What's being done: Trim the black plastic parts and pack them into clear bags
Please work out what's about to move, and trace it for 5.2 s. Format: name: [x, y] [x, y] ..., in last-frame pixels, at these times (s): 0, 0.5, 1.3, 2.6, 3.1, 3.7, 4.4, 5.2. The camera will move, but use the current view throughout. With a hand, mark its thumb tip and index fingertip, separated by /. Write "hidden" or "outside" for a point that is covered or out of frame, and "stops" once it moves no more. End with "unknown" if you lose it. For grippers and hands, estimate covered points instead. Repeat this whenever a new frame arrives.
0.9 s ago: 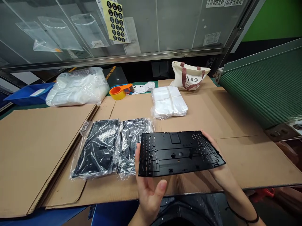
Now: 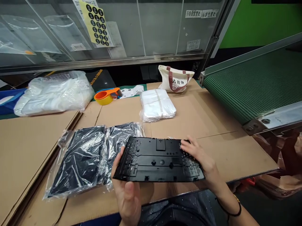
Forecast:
black vented plastic panel: [159, 160] [194, 126] [201, 134] [174, 120] [169, 122] [171, 122] [175, 148] [179, 139]
clear plastic bag: hidden hidden hidden hidden [153, 110] [151, 106] [160, 116] [173, 124]
left hand: [129, 177]/[120, 154] [157, 109]/[158, 103] [155, 112]/[152, 109] [158, 111]/[155, 111] [157, 109]/[155, 109] [153, 97]/[151, 98] [157, 117]/[156, 122] [186, 138]/[186, 128]
right hand: [192, 157]/[181, 147] [198, 146]/[195, 147] [207, 154]/[203, 156] [178, 136]/[179, 142] [175, 136]/[176, 141] [176, 134]/[176, 141] [192, 159]/[187, 156] [184, 162]/[183, 156]

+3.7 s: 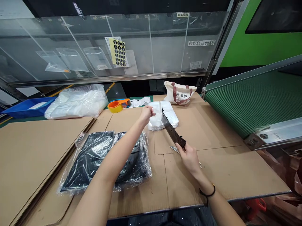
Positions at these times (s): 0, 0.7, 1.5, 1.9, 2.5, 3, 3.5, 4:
black vented plastic panel: [173, 131] [175, 156] [179, 148] [170, 144] [183, 136] [186, 131] [170, 146] [127, 154]
clear plastic bag: [156, 116] [163, 125] [174, 133] [169, 140] [183, 136] [187, 130] [172, 143] [128, 154]
left hand: [158, 108]/[157, 109] [160, 126]/[159, 130] [185, 148]/[186, 138] [194, 169]/[199, 155] [175, 168]/[168, 146] [170, 171]/[171, 165] [161, 160]/[162, 160] [116, 155]/[109, 148]
right hand: [177, 143]/[177, 150] [190, 168]/[187, 165] [182, 170]/[182, 165] [181, 159]/[172, 166] [190, 160]/[186, 152] [193, 159]/[188, 146] [187, 163]/[181, 161] [162, 174]/[159, 176]

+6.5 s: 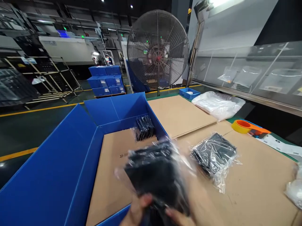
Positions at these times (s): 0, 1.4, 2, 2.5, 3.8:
stack of bagged black panels: [156, 176] [132, 132] [133, 132] [134, 129] [135, 128]
left hand: [141, 186]/[152, 190] [126, 126]/[131, 128] [131, 126]/[128, 124] [139, 138]/[136, 129] [208, 177]/[207, 157]
right hand: [160, 201]/[162, 165] [156, 176]/[153, 181] [156, 177]/[154, 182] [155, 178]/[153, 182] [235, 170]/[237, 168]

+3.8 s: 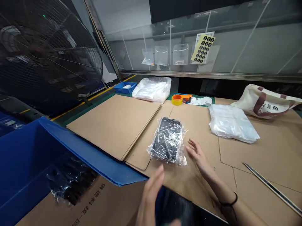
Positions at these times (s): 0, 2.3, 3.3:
stack of bagged black panels: [167, 140] outside [59, 195]
left hand: [170, 183]/[162, 159] outside [52, 196]/[52, 198]
right hand: [187, 145]/[188, 140] outside/[104, 223] [125, 225]/outside

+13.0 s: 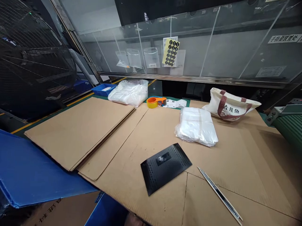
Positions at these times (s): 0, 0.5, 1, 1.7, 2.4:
black vented plastic panel: [165, 168] [165, 168] [165, 168] [176, 149] [190, 155]

